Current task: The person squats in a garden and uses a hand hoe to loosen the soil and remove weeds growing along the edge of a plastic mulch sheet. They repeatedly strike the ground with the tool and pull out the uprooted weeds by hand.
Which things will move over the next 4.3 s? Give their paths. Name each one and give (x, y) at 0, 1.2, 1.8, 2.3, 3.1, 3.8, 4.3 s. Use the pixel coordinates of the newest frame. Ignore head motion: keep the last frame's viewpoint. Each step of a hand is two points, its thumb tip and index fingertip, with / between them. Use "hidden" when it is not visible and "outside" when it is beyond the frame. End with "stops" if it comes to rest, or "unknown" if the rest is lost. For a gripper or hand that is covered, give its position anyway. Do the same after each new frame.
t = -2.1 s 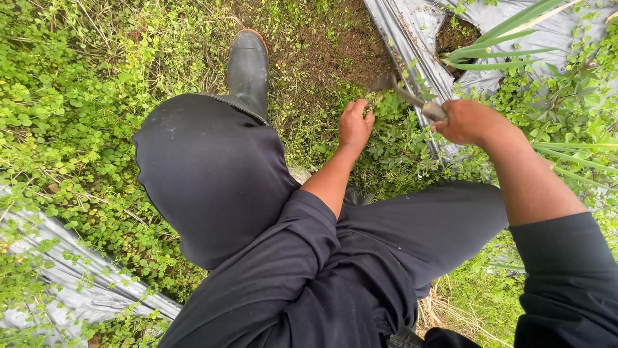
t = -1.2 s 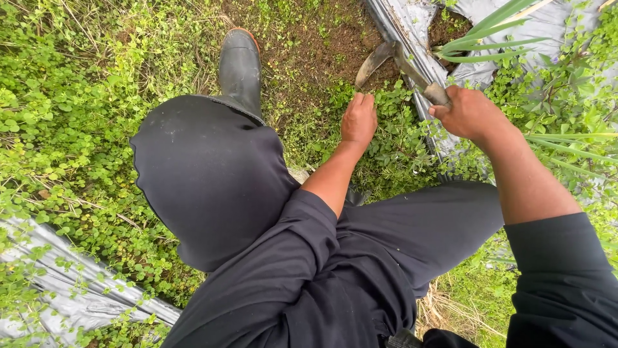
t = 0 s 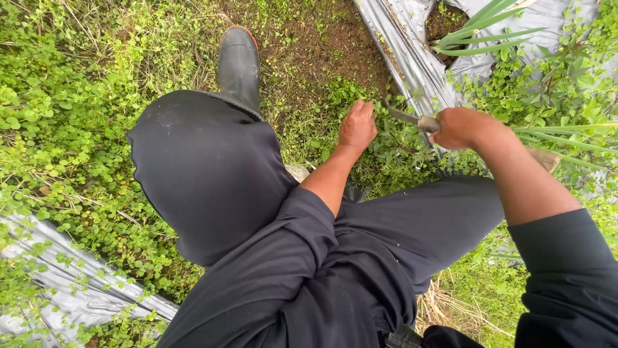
hand hoe with curved blade and wooden handle: (417, 121) (419, 129) (404, 72) (387, 73) (379, 82) (384, 74) (387, 83)
left hand: (373, 116)/(372, 113) (377, 147)/(374, 138) (346, 97)/(343, 104) (351, 84)/(333, 82) (344, 87)/(342, 89) (347, 91)/(340, 94) (350, 91)/(348, 91)
right hand: (429, 136)/(440, 135) (435, 143)/(443, 136) (411, 105)/(433, 98) (391, 102)/(410, 96) (385, 108)/(403, 99) (389, 105)/(408, 91) (396, 113)/(413, 101)

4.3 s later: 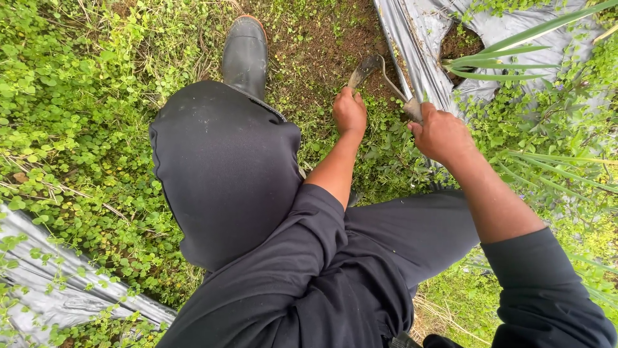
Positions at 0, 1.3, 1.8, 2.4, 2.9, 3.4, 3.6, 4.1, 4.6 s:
hand hoe with curved blade and wooden handle: (403, 97) (406, 108) (417, 104) (414, 110) (394, 100) (384, 109) (385, 113) stops
left hand: (358, 97)/(355, 96) (364, 101)/(363, 99) (372, 104)/(370, 102) (369, 111)/(367, 110) (353, 96)/(332, 101) (344, 101)/(342, 103) (344, 100)/(342, 103) (342, 103)/(343, 104) (344, 108)/(344, 109)
right hand: (410, 127)/(425, 117) (416, 134)/(429, 126) (421, 135)/(437, 127) (425, 139)/(439, 129) (397, 129)/(411, 116) (391, 133)/(403, 118) (394, 134)/(406, 116) (397, 138)/(406, 121) (399, 135)/(408, 121)

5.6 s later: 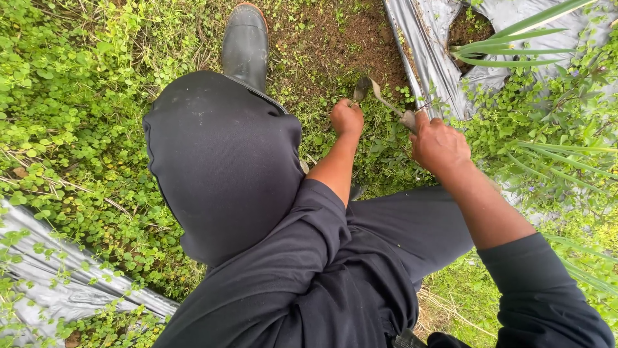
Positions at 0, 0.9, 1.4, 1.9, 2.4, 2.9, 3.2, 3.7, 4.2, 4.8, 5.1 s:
hand hoe with curved blade and wooden handle: (398, 113) (383, 100) (381, 103) (391, 101) (399, 101) (388, 105) (386, 102) (386, 105) (388, 103) (392, 104) (382, 112)
left hand: (360, 108)/(356, 108) (342, 91)/(339, 92) (340, 95)/(340, 98) (332, 118)/(331, 118) (340, 103)/(330, 97) (334, 98)/(335, 102) (336, 98)/(337, 101) (340, 101)/(338, 104) (349, 125)/(341, 127) (343, 107)/(326, 113) (340, 116)/(338, 122)
right hand: (411, 137)/(423, 121) (393, 122)/(404, 105) (390, 125)/(399, 111) (400, 125)/(411, 109) (404, 126)/(420, 109) (394, 128)/(406, 111) (392, 126)/(406, 109) (393, 129)/(406, 113) (394, 128)/(408, 113) (399, 128)/(412, 115) (389, 135)/(402, 120)

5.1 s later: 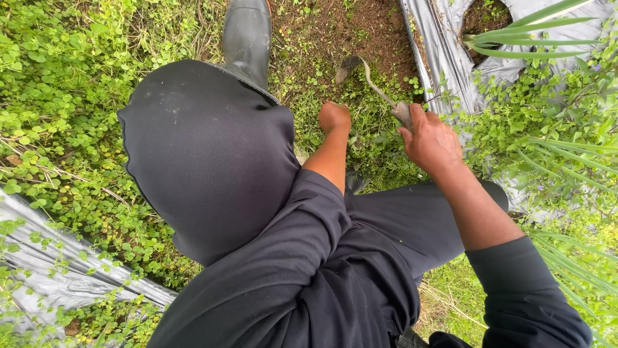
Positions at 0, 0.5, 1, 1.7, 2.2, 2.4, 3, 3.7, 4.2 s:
hand hoe with curved blade and wooden handle: (392, 104) (384, 111) (384, 111) (393, 99) (395, 97) (399, 100) (417, 90) (418, 101) (414, 107)
left hand: (346, 106)/(344, 113) (346, 111)/(342, 113) (345, 114)/(342, 116) (341, 103)/(326, 94) (328, 96)/(322, 79) (325, 88)/(324, 86) (323, 96)/(319, 78) (342, 91)/(341, 92) (370, 95)/(360, 91)
right hand: (398, 129)/(412, 114) (395, 133)/(405, 116) (396, 136)/(405, 120) (399, 125)/(412, 110) (401, 125)/(413, 108) (403, 127)/(417, 110) (415, 120)/(433, 105) (408, 132)/(425, 118) (408, 135)/(416, 124)

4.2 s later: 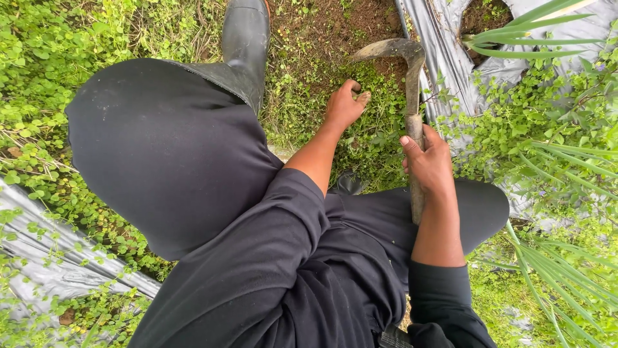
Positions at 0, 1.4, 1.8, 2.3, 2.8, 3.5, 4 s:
left hand: (371, 96)/(361, 93) (361, 86)/(361, 85) (352, 103)/(351, 104) (367, 97)/(366, 92) (354, 115)/(352, 105) (374, 90)/(374, 92) (373, 91)/(373, 93)
right hand: (406, 137)/(414, 126) (401, 145)/(421, 132) (400, 146)/(421, 131) (403, 145)/(423, 130) (411, 147)/(431, 132) (407, 145)/(431, 130) (403, 146)/(424, 129)

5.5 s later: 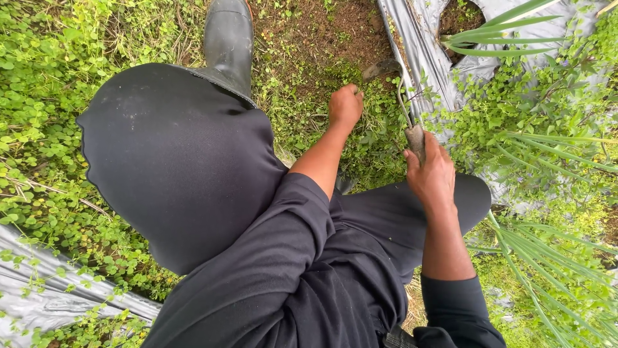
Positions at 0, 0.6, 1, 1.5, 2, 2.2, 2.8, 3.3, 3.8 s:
hand hoe with curved blade and wooden handle: (408, 120) (398, 122) (404, 121) (409, 118) (398, 125) (406, 120) (400, 128) (420, 122) (430, 119)
left hand: (363, 97)/(358, 94) (362, 98)/(360, 99) (349, 94)/(346, 94) (361, 101)/(360, 104) (359, 104)/(359, 110) (360, 103)/(358, 109) (359, 107)/(354, 107) (362, 100)/(357, 95) (375, 94)/(362, 103)
right hand: (406, 151)/(425, 133) (397, 151)/(416, 134) (401, 150)/(419, 134) (405, 149)/(423, 132) (399, 153)/(414, 137) (405, 149)/(420, 134) (400, 160)/(415, 142) (416, 152)/(435, 136) (423, 149)/(443, 135)

